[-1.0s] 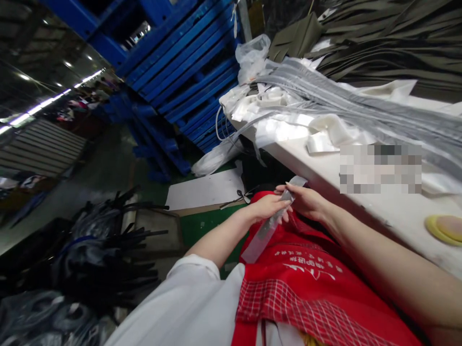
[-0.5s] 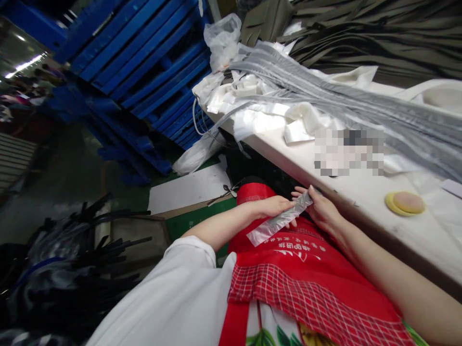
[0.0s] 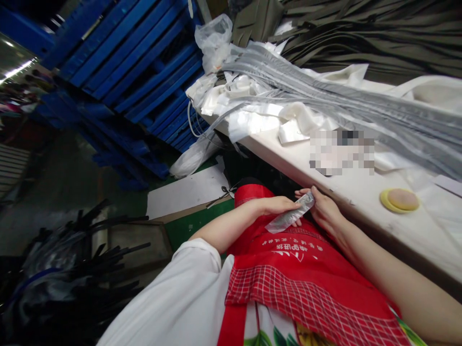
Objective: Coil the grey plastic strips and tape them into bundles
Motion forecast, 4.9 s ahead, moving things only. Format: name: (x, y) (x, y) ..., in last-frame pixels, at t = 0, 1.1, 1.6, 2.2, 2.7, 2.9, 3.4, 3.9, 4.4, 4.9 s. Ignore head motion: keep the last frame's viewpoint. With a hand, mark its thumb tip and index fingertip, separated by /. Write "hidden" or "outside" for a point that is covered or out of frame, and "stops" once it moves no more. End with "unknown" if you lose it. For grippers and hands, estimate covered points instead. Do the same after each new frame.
grey plastic strip: (295, 211) (289, 216) (279, 186) (260, 184) (280, 192) (279, 185) (286, 179) (244, 163) (266, 191) (251, 149)
left hand: (308, 204)/(304, 220) (278, 223)/(275, 246) (266, 177)/(269, 178) (255, 166)/(264, 155) (278, 182)/(278, 210) (273, 166)/(289, 191) (274, 180)/(276, 201) (239, 160)/(257, 149) (260, 167)/(265, 198) (255, 145)/(263, 146)

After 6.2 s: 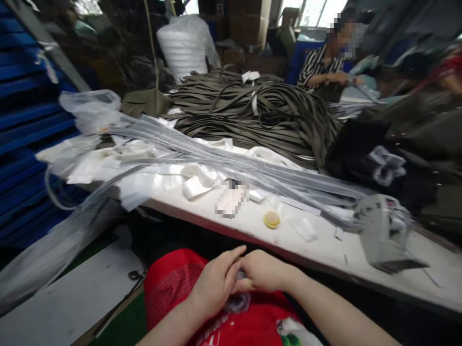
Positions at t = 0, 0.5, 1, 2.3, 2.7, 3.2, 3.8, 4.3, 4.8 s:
grey plastic strip: (238, 296) (243, 291) (243, 285) (237, 293) (248, 297) (250, 294) (245, 289) (237, 295) (247, 275)
white paper band: hidden hidden (265, 249) hidden (239, 292) (240, 279) (234, 280) (227, 281) (244, 266)
left hand: (234, 261)/(241, 249) (246, 267)/(244, 281) (245, 262)/(249, 270) (244, 265)/(248, 271) (248, 275)/(248, 288) (245, 281)/(247, 287) (248, 282)/(241, 266) (248, 289)/(246, 281) (253, 262)/(260, 259)
right hand: (232, 297)/(240, 284) (305, 207)/(305, 204) (285, 255)/(283, 254) (247, 291)/(252, 291) (246, 267)/(250, 274) (239, 271)/(241, 278) (244, 278)/(246, 275) (245, 280)/(241, 281) (261, 278)/(255, 248)

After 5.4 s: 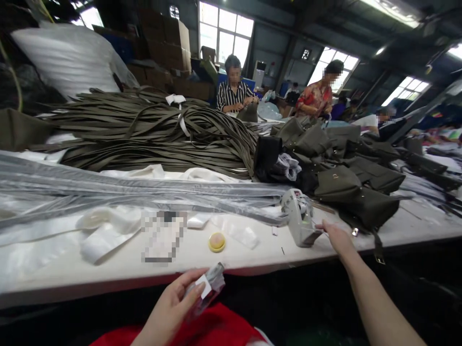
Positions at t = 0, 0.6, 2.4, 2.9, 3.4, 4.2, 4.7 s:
grey plastic strip: (209, 290) (212, 295) (294, 169) hidden hidden hidden hidden
white paper band: (204, 285) (207, 294) (293, 167) hidden hidden hidden hidden
right hand: (321, 222)/(316, 226) (310, 253)/(312, 258) (287, 176)/(290, 176) (267, 153)/(268, 152) unknown

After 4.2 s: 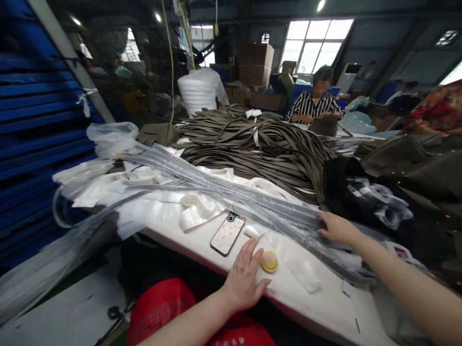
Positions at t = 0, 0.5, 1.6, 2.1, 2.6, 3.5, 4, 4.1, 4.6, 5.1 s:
grey plastic strip: hidden hidden (264, 196) (202, 232) (137, 280) (191, 321) (204, 315) (204, 316) (203, 316) (201, 309)
left hand: (264, 281)/(263, 251) (223, 286)/(220, 261) (223, 288)/(227, 275) (162, 238)/(213, 235) outside/(19, 262) (191, 311)/(196, 325) (188, 300)/(208, 317) (188, 300)/(207, 315) (191, 302)/(207, 317) (194, 293)/(210, 307)
right hand: (320, 228)/(316, 220) (306, 237)/(309, 241) (299, 212)/(300, 215) unknown

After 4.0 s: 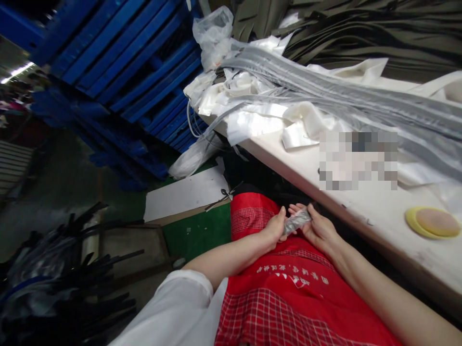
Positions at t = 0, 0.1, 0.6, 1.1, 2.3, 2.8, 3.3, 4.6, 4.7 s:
grey plastic strip: (296, 222) (295, 222) (293, 222) (293, 217) (288, 199) (277, 204) (286, 195) (281, 197) (289, 201)
left hand: (283, 206)/(298, 225) (283, 206)/(296, 223) (284, 208)/(294, 224) (286, 203)/(298, 219) (281, 201)/(289, 227) (277, 218)/(275, 202) (270, 169)/(296, 191) (291, 206)/(276, 204) (286, 197)/(274, 220)
right hand: (306, 206)/(298, 205) (304, 207)/(295, 207) (296, 209)/(294, 212) (295, 208)/(295, 226) (298, 194)/(294, 174) (306, 224)/(302, 244) (283, 238)/(283, 244) (315, 213)/(308, 213) (312, 208)/(306, 199)

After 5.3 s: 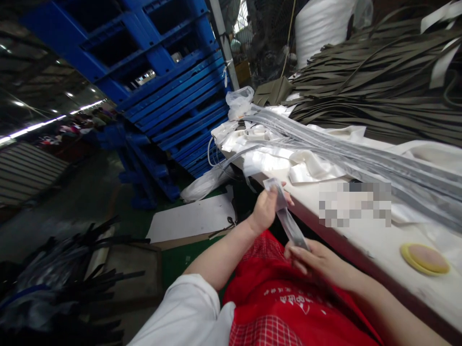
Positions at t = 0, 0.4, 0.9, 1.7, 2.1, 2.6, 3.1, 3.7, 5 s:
grey plastic strip: (283, 210) (297, 244) (309, 236) (349, 288) (362, 306) (385, 314) (366, 305) (363, 303) (356, 292)
left hand: (275, 188)/(291, 193) (304, 238)/(282, 251) (296, 208)/(313, 235) (363, 279)/(359, 286) (376, 291)/(373, 302) (409, 302)/(402, 314) (381, 289)/(380, 302) (378, 288)/(378, 299) (368, 277)/(368, 287)
right hand: (295, 243)/(295, 257) (312, 246)/(310, 251) (316, 235)/(302, 235) (347, 301)/(349, 295) outside outside outside outside outside

